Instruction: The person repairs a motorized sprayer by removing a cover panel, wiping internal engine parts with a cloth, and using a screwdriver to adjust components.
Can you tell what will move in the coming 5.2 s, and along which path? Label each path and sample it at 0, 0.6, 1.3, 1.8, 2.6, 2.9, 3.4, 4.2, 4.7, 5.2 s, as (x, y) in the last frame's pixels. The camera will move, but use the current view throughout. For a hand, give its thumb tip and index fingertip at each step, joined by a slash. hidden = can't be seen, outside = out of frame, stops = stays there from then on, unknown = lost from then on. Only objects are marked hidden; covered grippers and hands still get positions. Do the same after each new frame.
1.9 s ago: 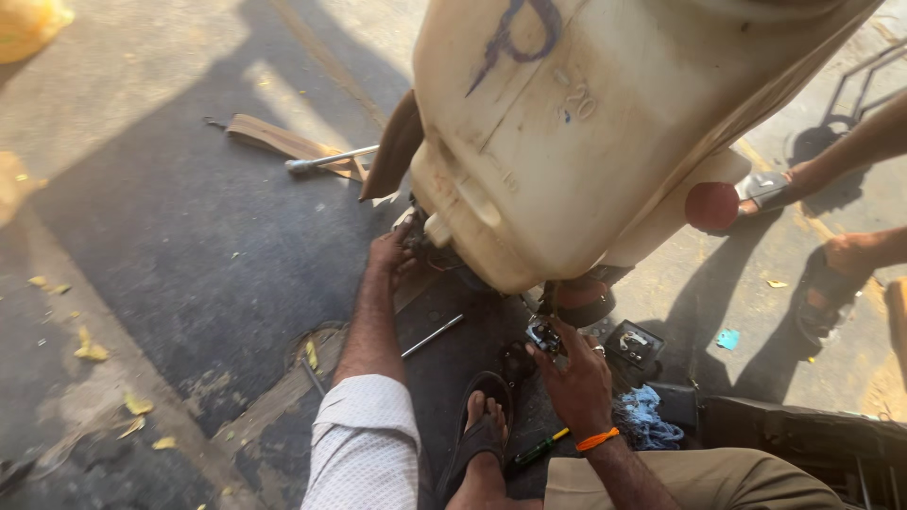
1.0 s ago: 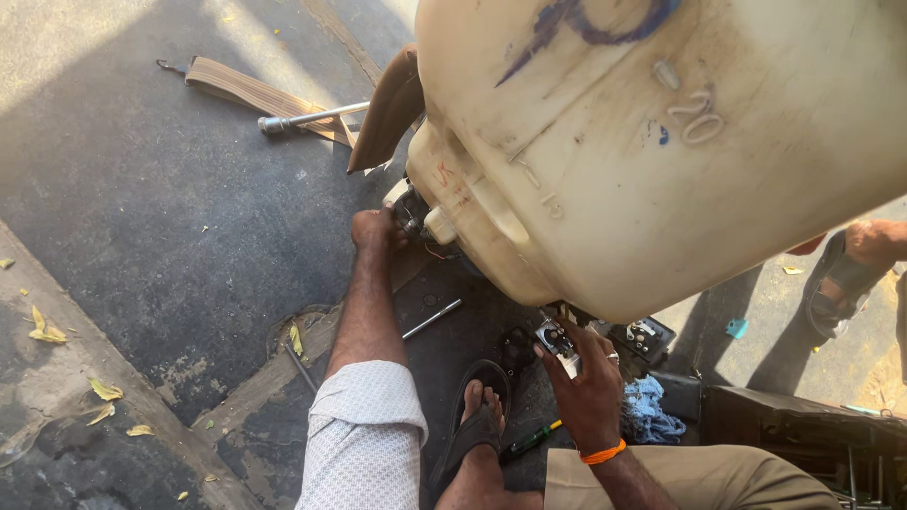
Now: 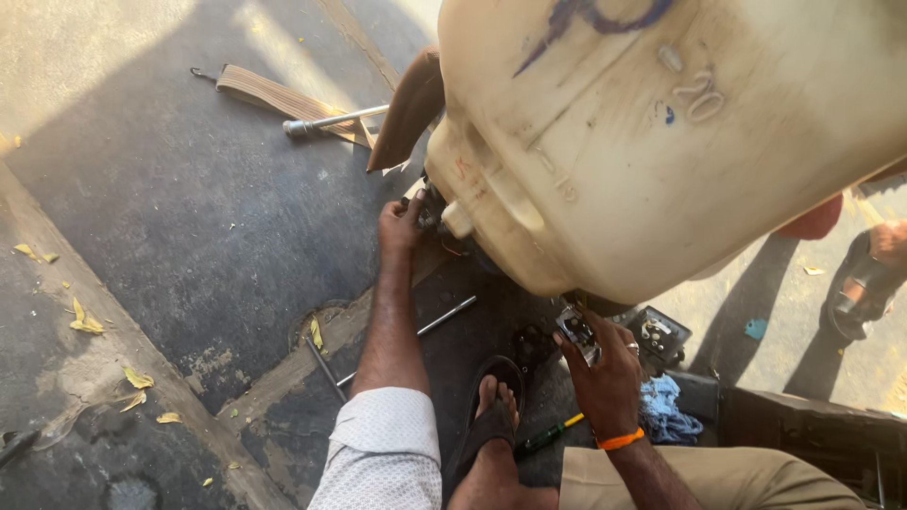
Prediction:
small metal carburetor: (575, 330) (578, 324) (573, 319) (574, 321) (581, 313) (584, 311) (588, 306) (586, 311) (532, 294) (522, 305)
pliers with pink handles: hidden hidden hidden hidden (598, 421) (598, 421) (598, 421) (599, 399) (599, 387) (596, 351)
left hand: (421, 189)/(416, 202) (401, 193)/(410, 220) (431, 234)/(443, 257) (543, 274)/(552, 273) (563, 271)/(568, 277) (565, 277)/(570, 275) (571, 281)/(569, 283) (573, 285)/(579, 286) (551, 297)/(531, 283) (536, 311)/(518, 284)
right hand: (557, 336)/(584, 307) (560, 332)/(584, 306) (558, 329)/(583, 303) (569, 337)/(586, 307) (571, 325)/(593, 299) (570, 322)/(594, 297) (574, 321)/(594, 299) (572, 324)/(596, 300) (594, 360)/(613, 357) (601, 371)/(622, 364)

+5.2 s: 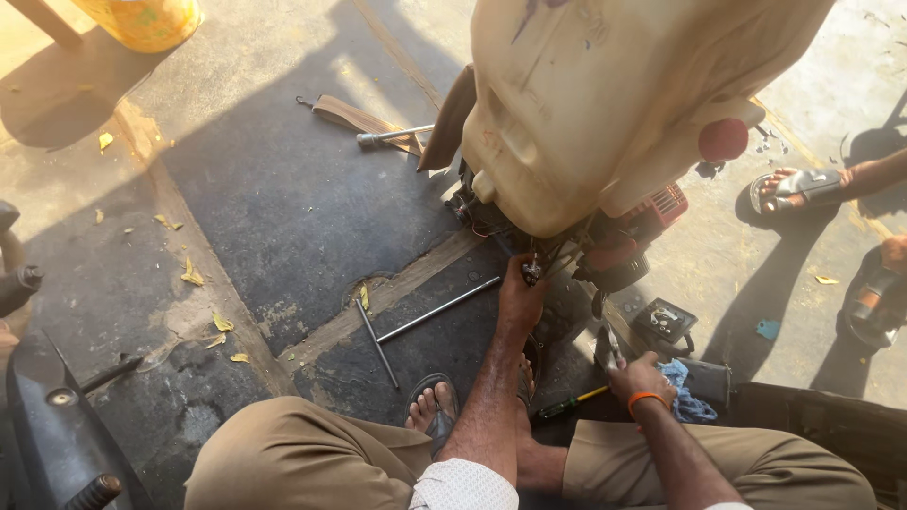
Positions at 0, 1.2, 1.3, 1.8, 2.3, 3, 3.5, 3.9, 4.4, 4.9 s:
small metal carburetor: (533, 271) (540, 256) (541, 257) (546, 258) (550, 257) (555, 261) (550, 261) (555, 250) stops
pliers with pink handles: (614, 350) (586, 277) (592, 280) (588, 266) (586, 262) (593, 261) (603, 310) (567, 332) (570, 339) (570, 339)
left hand: (544, 275)/(530, 254) (551, 257)/(534, 242) (552, 258)/(536, 243) (555, 260)/(538, 239) (561, 260)/(540, 239) (570, 267)/(560, 258) (564, 268)/(550, 245) (560, 263)/(544, 246) (553, 266)/(528, 248) (561, 259)/(534, 236)
right hand: (618, 368)/(640, 365) (601, 307)/(570, 301) (600, 304)/(578, 308) (596, 293)/(603, 289) (592, 285)/(608, 282) (595, 275)/(610, 270) (609, 345)/(604, 329) (567, 349)/(569, 331) (580, 257)/(569, 252) (580, 240)/(564, 225)

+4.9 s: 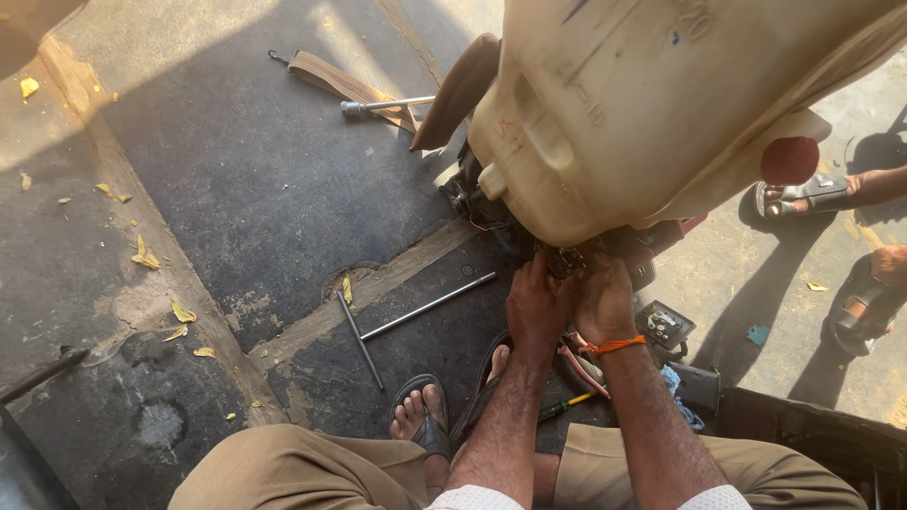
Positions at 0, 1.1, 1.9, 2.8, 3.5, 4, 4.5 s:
left hand: (577, 274)/(547, 246) (538, 225)/(548, 214) (551, 225)/(558, 222) (552, 228)/(561, 246) (562, 241)/(571, 245) (560, 240)/(569, 247) (553, 249)/(564, 252)
right hand: (599, 254)/(580, 235) (561, 271)/(569, 263) (558, 266)/(566, 248) (555, 273)/(569, 273) (556, 268)/(578, 270) (560, 273)/(582, 265) (564, 276)/(583, 265)

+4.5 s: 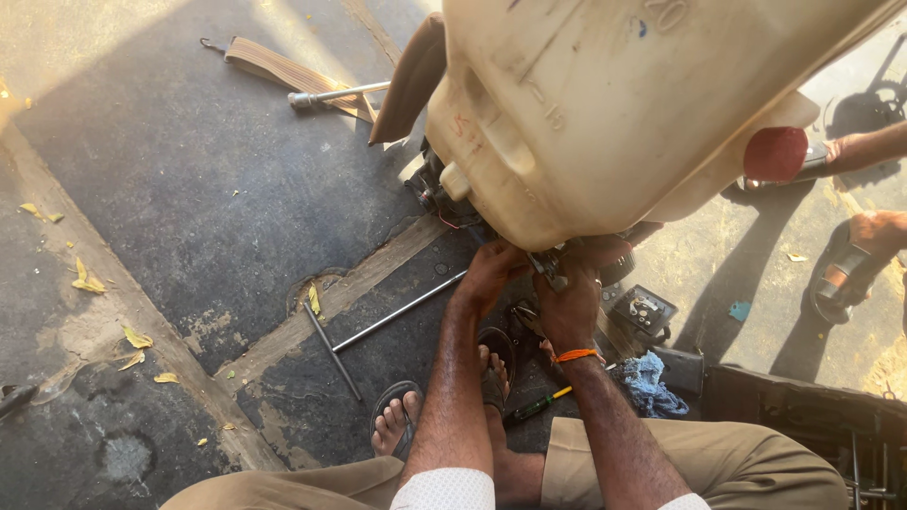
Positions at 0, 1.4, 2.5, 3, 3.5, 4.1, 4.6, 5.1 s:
small metal carburetor: (550, 268) (552, 260) (572, 249) hidden hidden hidden hidden hidden
left hand: (524, 242)/(536, 244) (538, 239)/(541, 232) (556, 242)/(560, 239) (556, 229)/(564, 224) (550, 232)/(553, 224) (539, 223)/(546, 227) (398, 197)/(415, 207) (409, 189)/(402, 185)
right hand: (537, 271)/(555, 258) (532, 269)/(544, 258) (557, 263)/(573, 259) (567, 258)/(586, 257) (564, 239)/(593, 233) (573, 261)/(586, 260) (727, 390)/(734, 383) (701, 382)/(711, 378)

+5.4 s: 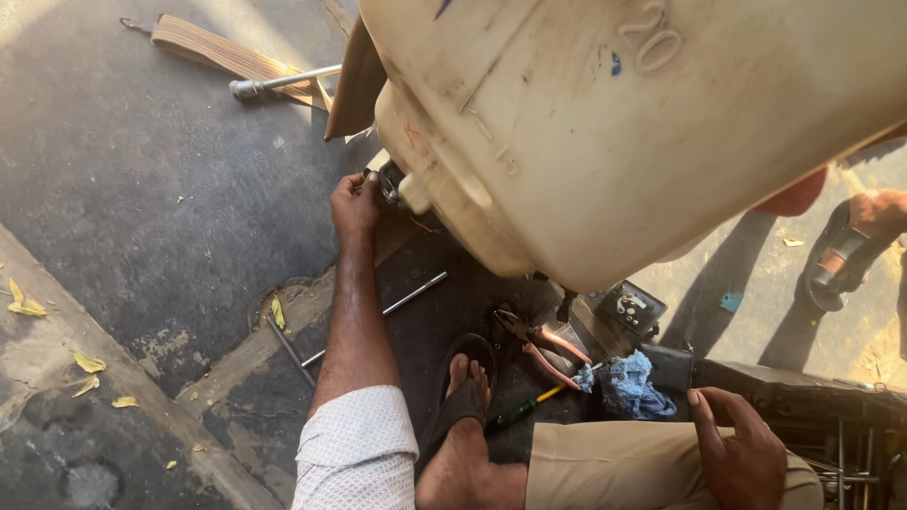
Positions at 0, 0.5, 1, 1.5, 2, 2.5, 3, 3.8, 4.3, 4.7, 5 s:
sprayer throttle lever: (381, 187) (384, 200) (393, 208) stops
left hand: (375, 176)/(373, 180) (370, 182)/(376, 202) (409, 242)/(424, 249) (520, 197)/(522, 195) (527, 200)/(525, 194) (532, 207)/(529, 197) (536, 210)/(532, 201) (533, 210)/(532, 201) (531, 200)/(526, 188) (531, 201)/(522, 185) (536, 206)/(522, 187)
right hand: (697, 400)/(705, 396) (687, 395)/(695, 392) (566, 312)/(577, 277) (558, 271)/(563, 244) (559, 265)/(563, 239) (562, 266)/(562, 248) (560, 261)/(569, 238) stops

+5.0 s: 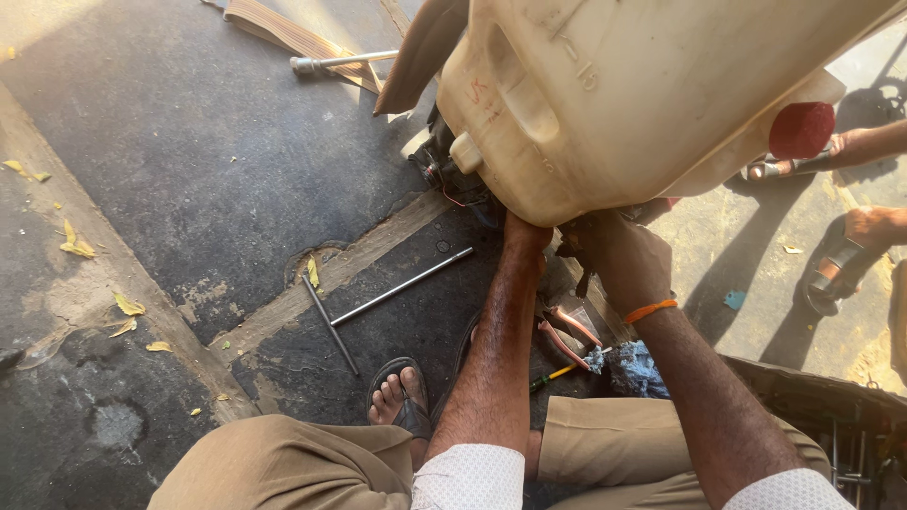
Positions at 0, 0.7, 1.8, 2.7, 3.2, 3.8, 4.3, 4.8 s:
sprayer throttle lever: (429, 170) hidden (409, 168) (409, 171) (404, 185) (407, 174) (408, 198) (403, 167)
left hand: (554, 189)/(541, 174) (558, 181)/(555, 173) (410, 169)/(403, 163) (400, 162)/(401, 162) (392, 175)/(395, 186) (394, 157)/(396, 162) (392, 165)/(395, 184) (387, 147)/(396, 157)
right hand: (578, 234)/(589, 212) (582, 255)/(589, 245) (632, 171)/(628, 160) (625, 181)/(623, 169) (625, 181)/(622, 169) (626, 184)/(624, 172) (632, 182)/(629, 169) (633, 182)/(631, 168)

